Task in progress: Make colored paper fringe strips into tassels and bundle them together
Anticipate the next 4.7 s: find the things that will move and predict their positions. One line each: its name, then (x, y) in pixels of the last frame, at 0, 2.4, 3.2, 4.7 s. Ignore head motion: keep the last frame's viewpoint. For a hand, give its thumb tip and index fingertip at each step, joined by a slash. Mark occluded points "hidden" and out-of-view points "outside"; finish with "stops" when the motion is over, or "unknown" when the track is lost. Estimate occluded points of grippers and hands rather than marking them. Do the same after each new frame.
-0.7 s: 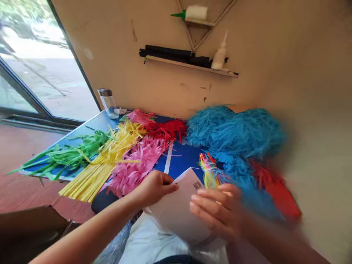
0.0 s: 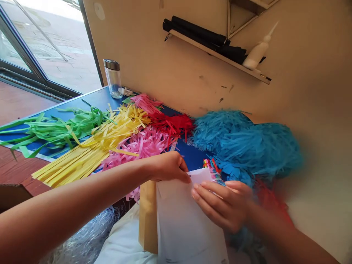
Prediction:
white pouch with tassel picture: (189, 219) (171, 232) (194, 180) (194, 180)
brown paper envelope: (148, 215) (187, 201) (118, 240) (198, 253)
left hand: (191, 182)/(185, 184) (127, 185)/(140, 166) (92, 192)/(89, 170) outside/(161, 240)

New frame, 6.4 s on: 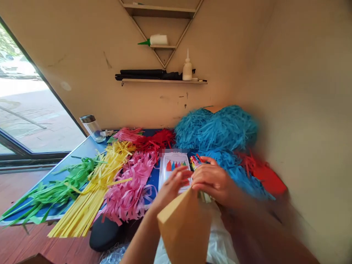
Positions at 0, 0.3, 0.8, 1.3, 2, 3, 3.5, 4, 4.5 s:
brown paper envelope: (186, 227) (209, 229) (202, 229) (192, 228) (190, 232) (185, 220) (183, 226) (185, 222) (184, 225)
left hand: (175, 170)/(181, 169) (185, 206)/(180, 193) (177, 207)/(172, 213) (180, 216)/(181, 212) (185, 226)/(190, 217) (180, 227)/(187, 216) (180, 232)/(191, 226) (175, 224)/(177, 232) (174, 231)/(180, 235)
right hand: (192, 186)/(192, 190) (207, 188)/(210, 194) (203, 192)/(208, 201) (190, 204)/(192, 207) (192, 210)/(196, 216) (200, 211)/(204, 217) (199, 218)/(198, 219) (200, 225)/(198, 210) (202, 213)/(205, 217)

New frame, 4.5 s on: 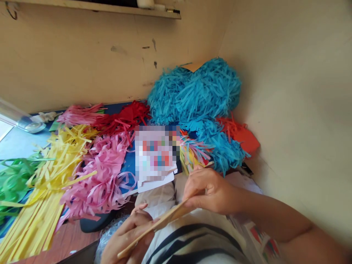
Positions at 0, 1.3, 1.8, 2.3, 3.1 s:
brown paper envelope: (159, 225) (173, 225) (181, 226) (164, 225) (172, 228)
right hand: (181, 206)/(186, 207) (194, 221)/(195, 212) (199, 217)/(195, 217) (176, 226)/(176, 209) (176, 216)/(183, 212)

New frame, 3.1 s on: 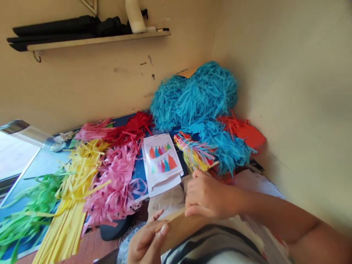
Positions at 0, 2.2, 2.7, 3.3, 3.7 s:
white pouch with tassel picture: (162, 162) (162, 162) (160, 154) (169, 147) hidden
brown paper envelope: (181, 227) (241, 123) stops
multicolored tassel bundle: (195, 153) (195, 153) (193, 144) (193, 170) (199, 189)
right hand: (184, 215)/(190, 212) (233, 141)/(239, 133) (193, 141)/(186, 126) (196, 174)/(186, 166) (194, 175)/(190, 172)

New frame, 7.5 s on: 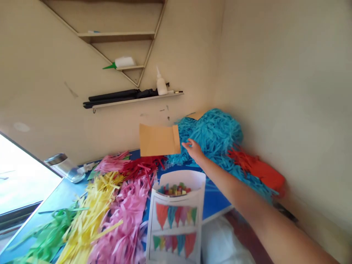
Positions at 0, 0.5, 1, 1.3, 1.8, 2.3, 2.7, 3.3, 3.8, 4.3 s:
white pouch with tassel picture: hidden (191, 222) (192, 244) (195, 245) (192, 239) (190, 235) (191, 236) (195, 237) (196, 241) (194, 256)
brown paper envelope: (159, 140) (156, 168) stops
multicolored tassel bundle: hidden (182, 188) (192, 231) hidden hidden hidden hidden hidden hidden hidden
right hand: (185, 142)/(185, 143) (197, 203)/(196, 188) (217, 262)/(198, 223) (207, 229)/(202, 209) (203, 223)/(202, 209) (199, 215)/(197, 207) (202, 208)/(197, 193) (200, 211)/(199, 212) (201, 217)/(198, 217) (188, 235)/(188, 239)

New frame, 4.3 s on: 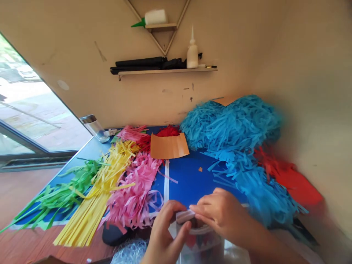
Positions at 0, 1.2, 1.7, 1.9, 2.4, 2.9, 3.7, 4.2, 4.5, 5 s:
white pouch with tassel picture: (199, 240) (238, 240) (235, 241) (235, 242) (229, 237) (206, 222) (188, 206) stops
brown paper envelope: (169, 146) (169, 146) (169, 146) (169, 146) (169, 146) (169, 146) (189, 154) (194, 174) (193, 176) (194, 178)
left hand: (188, 221)/(188, 215) (220, 222)/(222, 207) (215, 223)/(221, 216) (216, 225)/(220, 219) (205, 229)/(209, 218) (189, 195)/(193, 194) (163, 172)/(148, 157) (174, 160)/(177, 157) (175, 160)/(181, 162) (175, 161)/(181, 164)
right hand: (193, 216)/(192, 218) (217, 233)/(213, 227) (221, 243)/(212, 233) (225, 246)/(212, 232) (215, 237)/(209, 210) (202, 179)/(200, 174) (198, 138)/(195, 140) (180, 154)/(178, 151) (177, 158)/(177, 160) (181, 160)/(179, 159)

